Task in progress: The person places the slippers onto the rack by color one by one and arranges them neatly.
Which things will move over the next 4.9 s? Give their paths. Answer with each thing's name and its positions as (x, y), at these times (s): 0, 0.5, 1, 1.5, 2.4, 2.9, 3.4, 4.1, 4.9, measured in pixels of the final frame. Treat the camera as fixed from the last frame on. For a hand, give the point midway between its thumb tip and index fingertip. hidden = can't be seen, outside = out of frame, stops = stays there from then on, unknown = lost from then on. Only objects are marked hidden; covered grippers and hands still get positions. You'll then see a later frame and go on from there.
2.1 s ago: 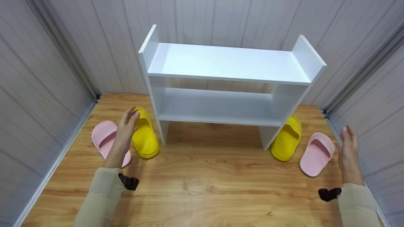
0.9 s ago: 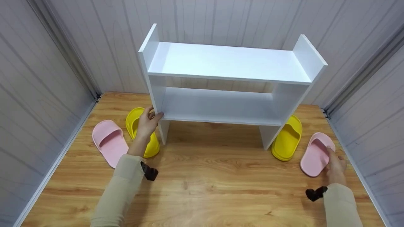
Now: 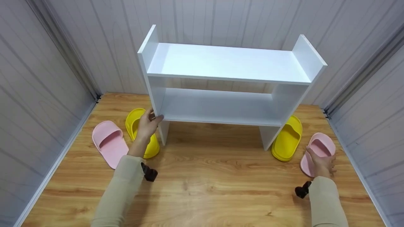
pink slipper: (318, 154) (318, 154) (319, 154) (321, 155) (319, 152) (319, 151) (317, 149) (309, 150) (303, 159)
right hand: (321, 151) (317, 152) (319, 153) (320, 152) (318, 150) (321, 149) (319, 147) (313, 149) (307, 156)

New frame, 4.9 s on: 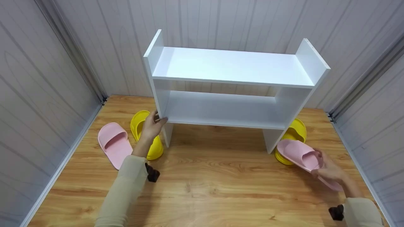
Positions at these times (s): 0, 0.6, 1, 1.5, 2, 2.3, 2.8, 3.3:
pink slipper: (307, 163) (299, 170) (284, 168) (267, 160) (260, 146) (260, 136) (262, 122) (266, 107)
right hand: (311, 160) (303, 168) (287, 166) (273, 159) (267, 145) (269, 136) (273, 122) (280, 108)

